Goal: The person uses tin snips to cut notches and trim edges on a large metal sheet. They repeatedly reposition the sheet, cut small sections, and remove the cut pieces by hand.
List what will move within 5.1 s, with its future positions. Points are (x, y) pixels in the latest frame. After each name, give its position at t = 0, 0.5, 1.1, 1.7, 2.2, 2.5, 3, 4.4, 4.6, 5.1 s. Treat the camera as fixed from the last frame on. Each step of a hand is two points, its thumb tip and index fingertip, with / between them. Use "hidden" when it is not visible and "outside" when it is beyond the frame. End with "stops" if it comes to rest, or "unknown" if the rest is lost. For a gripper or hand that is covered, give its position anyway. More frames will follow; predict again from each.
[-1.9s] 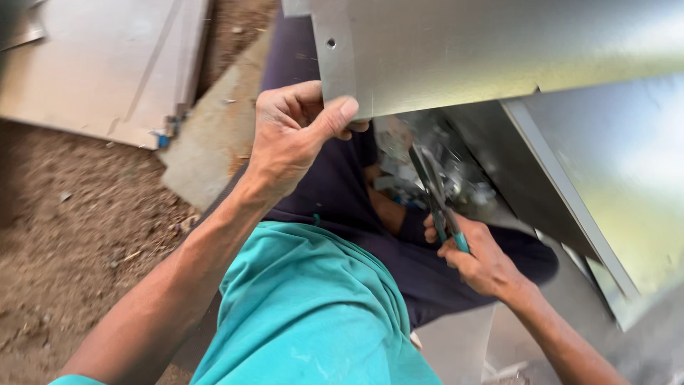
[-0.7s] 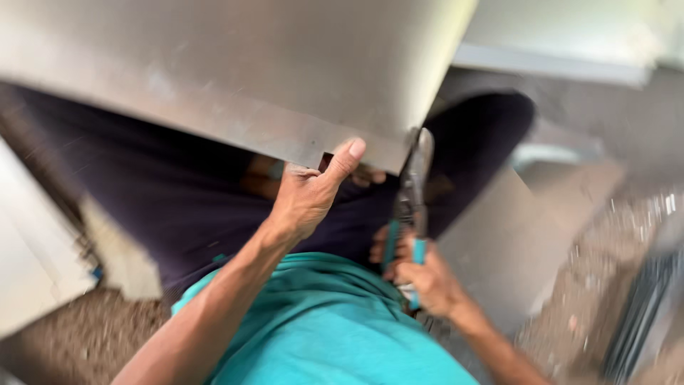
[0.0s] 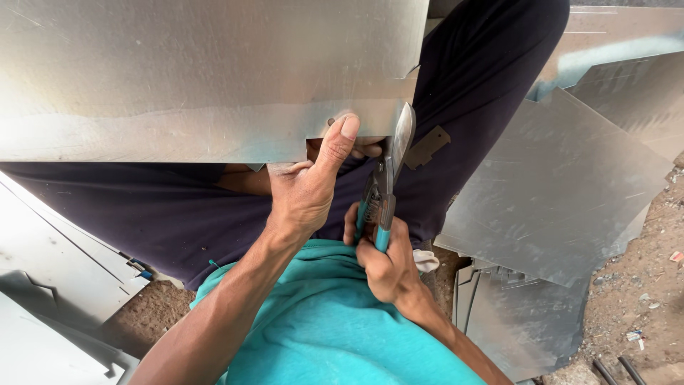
large metal sheet: (214, 77) (153, 103) (119, 165) (74, 145) outside outside outside outside outside outside
teal-handled tin snips: (385, 187) (357, 190) (313, 211) (329, 219) (366, 242) stops
small dark notched metal gauge: (427, 147) (427, 147) (427, 147) (427, 147) (427, 147) (427, 147) (427, 147) (427, 147) (427, 147) (441, 200)
left hand: (351, 129)/(359, 121) (312, 153)/(321, 148) (182, 250)/(191, 223) (211, 200)/(200, 191) (162, 209)/(163, 175) (154, 180)/(178, 180) outside (296, 135)/(307, 155) (368, 197)/(359, 208) (413, 111)/(502, 98)
right hand: (361, 250)/(345, 231) (330, 251)/(316, 240) (347, 255)/(338, 242) (372, 261)/(378, 258) (424, 212)/(426, 196) (339, 258)/(331, 245) (235, 182)/(228, 192) (635, 69)/(636, 69) outside (455, 208)/(465, 202)

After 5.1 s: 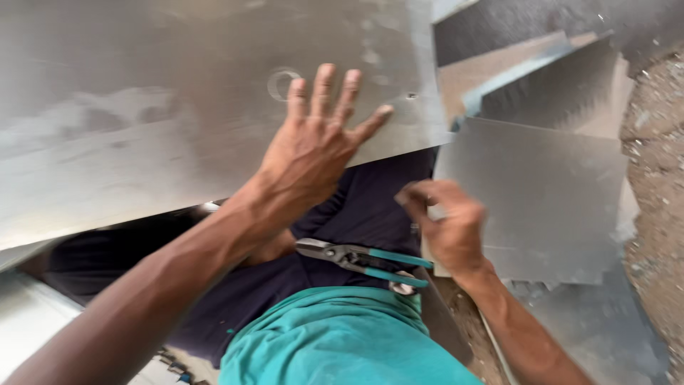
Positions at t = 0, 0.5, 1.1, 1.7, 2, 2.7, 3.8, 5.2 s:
large metal sheet: (214, 102) (243, 111) (240, 111) (236, 120) (233, 124) (247, 126) (141, 309) (261, 154)
teal-handled tin snips: (355, 259) (355, 259) (355, 259) (355, 259) (355, 259) (355, 259) (348, 250) (381, 220)
small dark notched metal gauge: (408, 201) (439, 181) (476, 157) (418, 157) (411, 173) (397, 204) stops
left hand: (334, 147)/(383, 111) (349, 145)/(398, 101) (341, 149)/(389, 110) (344, 151)/(389, 109) (349, 154)/(386, 107) (388, 205)/(391, 191) (228, 314)/(239, 297) (344, 170)/(344, 165)
right hand: (403, 199)/(407, 192) (383, 171)/(388, 154) (473, 169)/(469, 155) (415, 169)/(424, 159) (372, 160)/(378, 156) (411, 243)/(412, 214) (377, 305)/(354, 285) (371, 282)/(352, 248)

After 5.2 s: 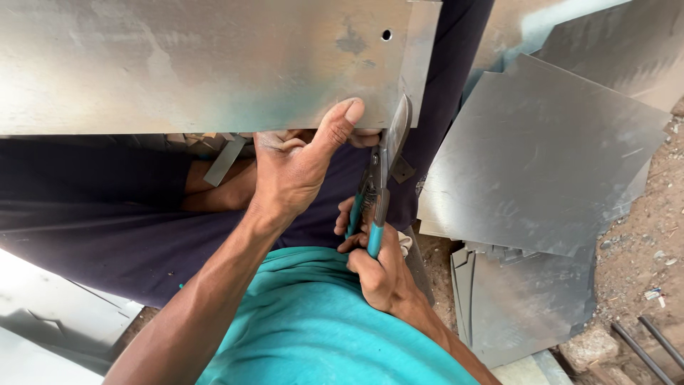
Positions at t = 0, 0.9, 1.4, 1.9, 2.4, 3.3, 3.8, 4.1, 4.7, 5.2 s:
large metal sheet: (219, 66) (112, 56) outside outside (140, 20) outside (140, 109) (174, 107) (170, 111) (188, 96)
teal-handled tin snips: (381, 184) (273, 157) (378, 154) (373, 209) (482, 215) (547, 171) (375, 269) (297, 233) (298, 217) (302, 213)
long metal offcut strip: hidden hidden (412, 63) (382, 106) (357, 143) stops
left hand: (352, 115)/(352, 105) (318, 126)/(322, 135) (346, 160)/(335, 201) (397, 33)/outside (322, 107)/(333, 96) (471, 73)/(460, 59) (219, 178)/(217, 168) (223, 209)/(205, 178) (212, 220)/(192, 178) (207, 201)/(198, 187)
right hand: (355, 262)/(338, 213) (327, 215)/(315, 202) (402, 200)/(403, 195) (383, 241)/(376, 235) (418, 246)/(404, 224) (383, 211)/(370, 197) (428, 297)/(407, 269) (397, 261)/(364, 221) (374, 243)/(376, 239) (398, 238)/(384, 228)

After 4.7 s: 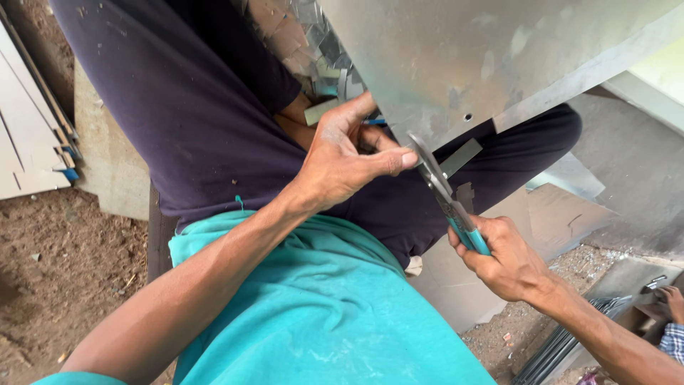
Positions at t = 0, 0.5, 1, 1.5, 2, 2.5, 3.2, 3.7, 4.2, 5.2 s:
large metal sheet: (470, 56) (470, 52) (517, 19) (541, 65) (531, 48) (540, 88) (558, 72) (541, 72) (520, 58) outside
teal-handled tin snips: (447, 198) (437, 194) (485, 229) (507, 238) (491, 246) (496, 216) (502, 200) (493, 212) (492, 237) outside
short metal offcut strip: hidden (376, 123) (384, 145) (393, 166) (402, 186) stops
left hand: (411, 157)/(412, 110) (376, 132)/(380, 115) (545, 163)/(537, 158) (558, 192)/(549, 183) (503, 88)/(491, 96) (542, 146)/(524, 145) (612, 170)/(587, 167) (576, 143)/(551, 135) (530, 156)/(524, 147) outside
right hand: (460, 251)/(455, 247) (462, 255)/(447, 241) (436, 270)/(427, 238) (455, 268)/(446, 252) (461, 294)/(449, 265) (476, 269)/(464, 249) (433, 235)/(431, 217) (464, 257)/(468, 248) (449, 284)/(438, 265) outside

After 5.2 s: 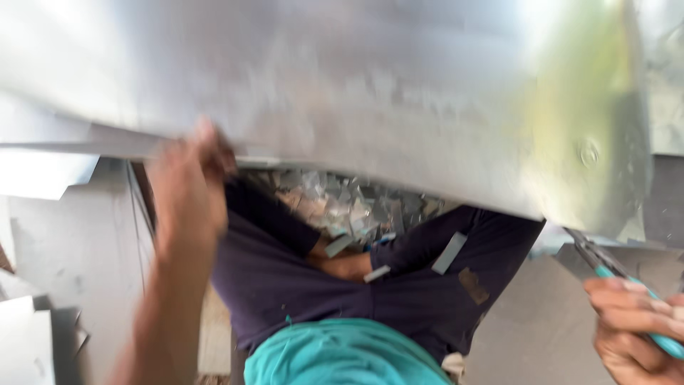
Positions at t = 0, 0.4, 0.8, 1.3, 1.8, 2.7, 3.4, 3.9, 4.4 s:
large metal sheet: (363, 91) (314, 126) (280, 168) (254, 183) (257, 189) (272, 166) (295, 154) (265, 195) (300, 157)
teal-handled tin snips: (620, 280) (565, 265) (341, 265) (322, 236) (358, 248) (401, 316) (410, 326) stops
left hand: (208, 131)/(209, 144) (334, 204)/(342, 202) (272, 218)/(285, 215) (264, 209)/(274, 203) (361, 201)/(362, 192) (380, 194)/(368, 177) (163, 190)/(169, 189) (110, 311)/(108, 311) (331, 236)/(330, 243)
right hand: (675, 295)/(651, 289) (542, 303)/(538, 294) (403, 316)/(389, 299) (394, 268)/(394, 265) (363, 313)/(356, 304) (441, 366)/(449, 331) (367, 248)/(366, 234) (353, 249)/(352, 263) (449, 288)/(471, 268)

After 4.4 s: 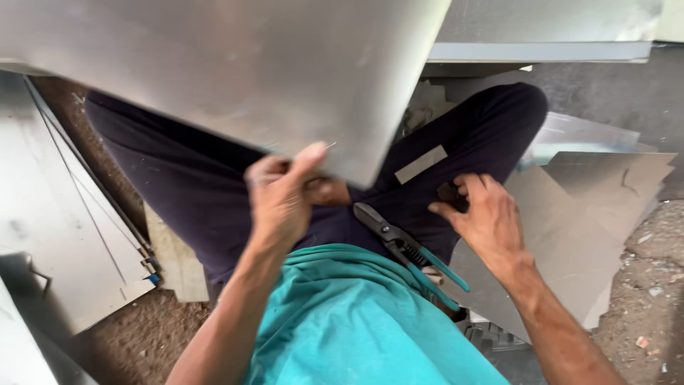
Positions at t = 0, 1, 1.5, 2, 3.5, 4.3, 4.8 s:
large metal sheet: (256, 66) (249, 53) (262, 63) (260, 63) (395, 60) (394, 56) (257, 93)
teal-handled tin snips: (406, 248) (406, 248) (406, 248) (406, 248) (471, 224) (451, 203) (383, 232)
small dark notched metal gauge: (451, 195) hidden hidden (443, 79) (434, 192) stops
left hand: (307, 161)/(307, 170) (349, 140)/(355, 151) (348, 146)/(351, 142) (357, 150)/(361, 160) (486, 124)/(477, 132) (498, 117)/(492, 119) (204, 170)/(197, 155)
right hand: (437, 206)/(460, 183) (424, 97)/(417, 94) (449, 129)/(441, 124) (448, 90)/(454, 80) (460, 274)/(444, 237) (438, 253)/(427, 250) (420, 276)/(387, 252)

